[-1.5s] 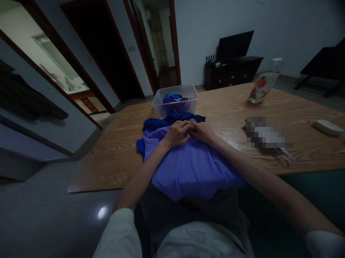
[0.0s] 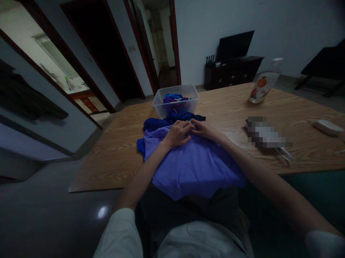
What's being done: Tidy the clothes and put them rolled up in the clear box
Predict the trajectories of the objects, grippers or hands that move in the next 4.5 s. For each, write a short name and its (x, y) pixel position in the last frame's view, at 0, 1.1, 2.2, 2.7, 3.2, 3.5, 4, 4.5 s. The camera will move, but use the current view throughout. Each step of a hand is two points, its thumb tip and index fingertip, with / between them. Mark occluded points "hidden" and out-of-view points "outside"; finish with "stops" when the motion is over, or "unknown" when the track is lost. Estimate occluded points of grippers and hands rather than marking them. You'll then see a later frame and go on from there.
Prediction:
left hand: (189, 134)/(195, 129) (188, 134)/(193, 129) (187, 128)/(187, 124) (185, 127)/(185, 125) stops

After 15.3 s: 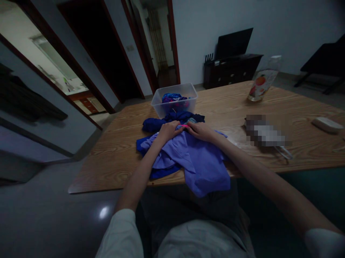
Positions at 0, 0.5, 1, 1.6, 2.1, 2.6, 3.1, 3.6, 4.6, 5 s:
light purple T-shirt: (195, 153) (195, 153) (195, 153) (196, 152) (196, 152) (196, 150) (197, 149) (197, 149) (198, 147) (197, 145)

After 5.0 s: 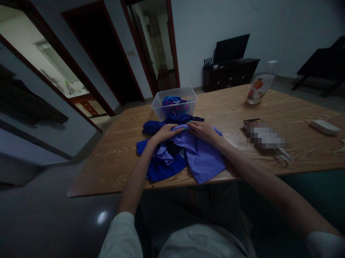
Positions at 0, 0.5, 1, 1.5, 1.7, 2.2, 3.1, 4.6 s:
light purple T-shirt: (197, 148) (197, 146) (196, 146) (196, 145) (195, 144) (195, 143) (194, 141) (182, 126)
left hand: (184, 129)/(183, 131) (182, 129)/(182, 124) (184, 131)/(183, 129) (184, 131)/(183, 128) (183, 130)/(183, 126) (184, 132)/(183, 128) (184, 129)/(181, 125) (168, 123)/(165, 121)
right hand: (188, 130)/(186, 126) (187, 130)/(187, 129) (187, 132)/(190, 130) (187, 133)/(190, 129) (187, 130)/(190, 131) (189, 131)/(193, 132) (189, 129)/(196, 129) (195, 120)/(196, 117)

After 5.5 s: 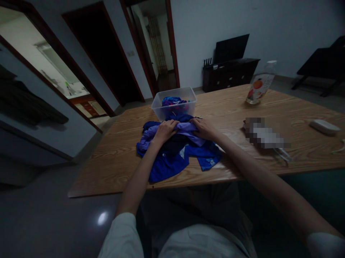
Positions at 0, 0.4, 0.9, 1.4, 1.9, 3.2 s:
light purple T-shirt: (183, 129) (183, 130) (184, 129) (183, 130) (183, 129) (181, 138)
left hand: (177, 129)/(179, 124) (177, 131)/(179, 126) (183, 131)/(184, 126) (182, 133)/(184, 128) (184, 131)/(185, 126) (185, 155)/(179, 157)
right hand: (193, 131)/(190, 123) (190, 131)/(190, 127) (191, 131)/(187, 125) (188, 132)/(188, 129) (189, 133)/(187, 126) (194, 114)/(190, 115)

